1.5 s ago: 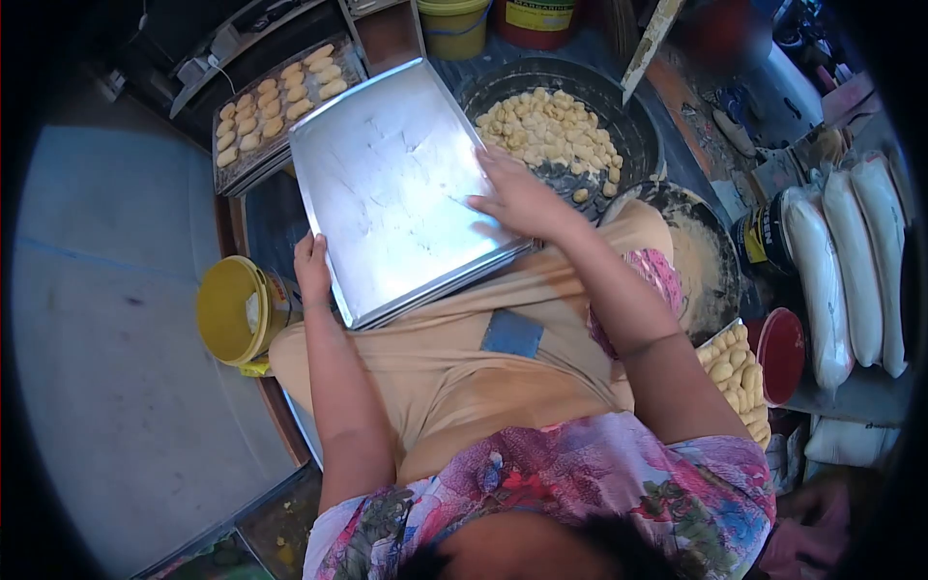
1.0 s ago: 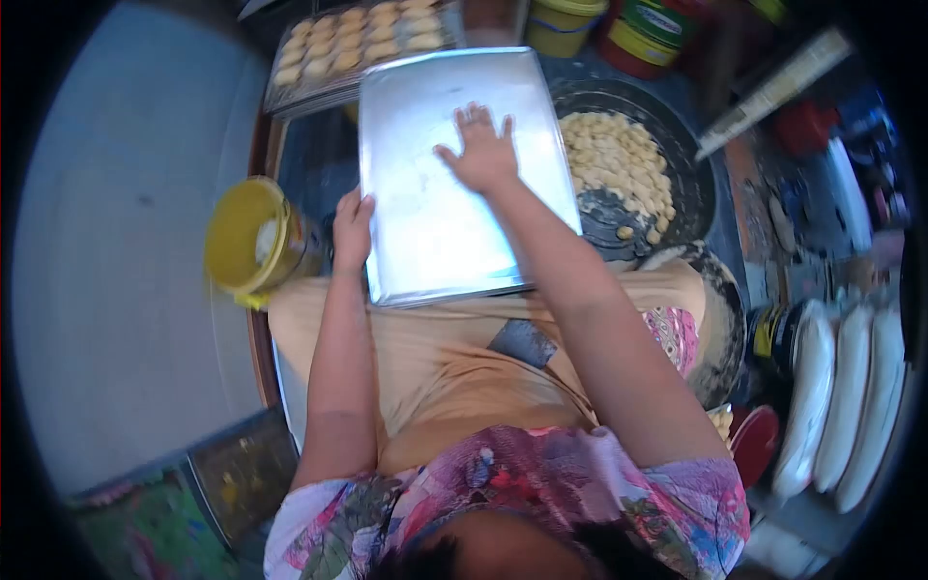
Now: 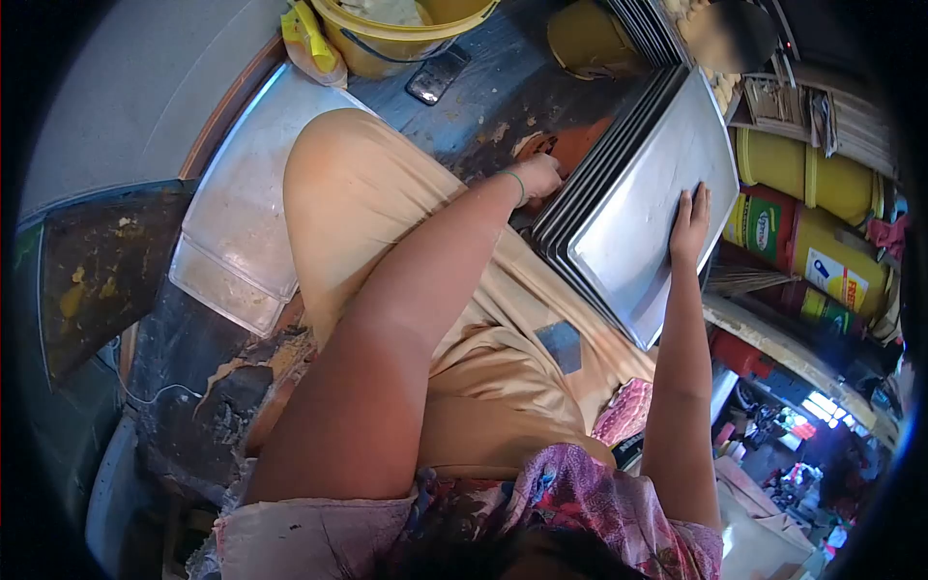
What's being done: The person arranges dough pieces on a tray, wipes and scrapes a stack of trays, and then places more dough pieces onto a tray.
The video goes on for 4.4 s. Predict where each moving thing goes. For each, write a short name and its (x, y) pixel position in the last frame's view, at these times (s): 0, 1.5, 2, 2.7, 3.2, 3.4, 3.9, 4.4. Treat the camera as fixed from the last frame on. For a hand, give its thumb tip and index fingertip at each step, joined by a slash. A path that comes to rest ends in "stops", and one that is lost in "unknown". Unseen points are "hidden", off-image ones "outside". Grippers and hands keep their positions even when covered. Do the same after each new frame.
left hand: (559, 184)/(566, 180) (599, 148)/(600, 147) (611, 151)/(606, 146) (618, 145)/(621, 138) (711, 185)/(713, 161) (738, 231)/(740, 212) (724, 231)/(725, 213) (722, 231)/(723, 214)

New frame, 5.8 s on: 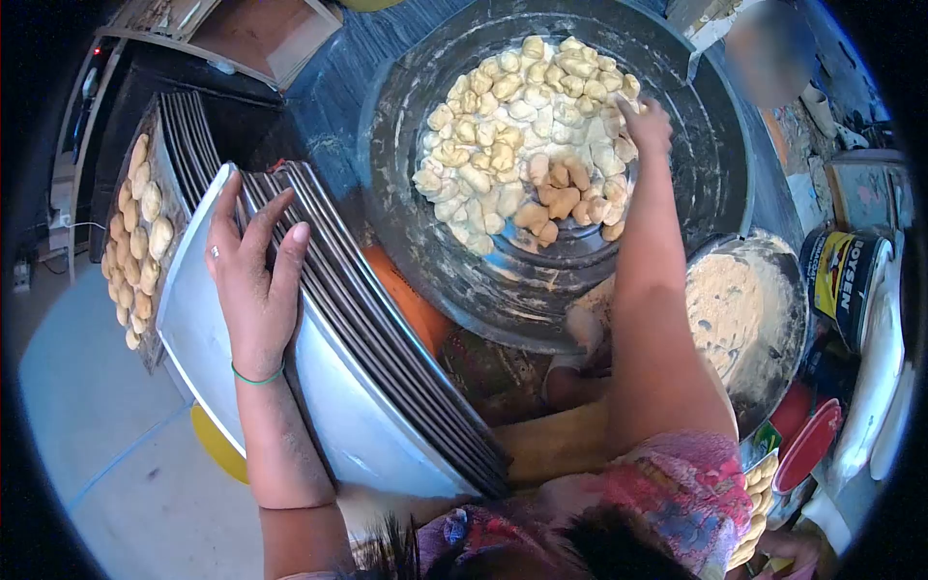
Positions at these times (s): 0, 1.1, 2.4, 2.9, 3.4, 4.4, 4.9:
handful of pale dough pieces: hidden (535, 221) (501, 123) (284, 419) (297, 424) stops
handful of pale dough pieces: hidden hidden hidden hidden (562, 267) (350, 471) (353, 464)
pale dough piece: hidden hidden hidden hidden hidden (244, 412) (187, 347)
pale dough piece: hidden hidden hidden hidden (272, 372) (272, 372) (232, 354)
left hand: (304, 227)/(282, 194) (304, 228)/(284, 198) (180, 282)/(224, 230) (151, 359)/(175, 321) (154, 365)/(177, 322) (241, 422)/(237, 393) (182, 355)/(176, 336)
right hand: (601, 111)/(625, 110) (500, 257)/(520, 202) (499, 212)/(466, 143) (313, 498)/(248, 471) (549, 255)/(583, 215) (365, 520)/(338, 478) (215, 398)/(205, 373)

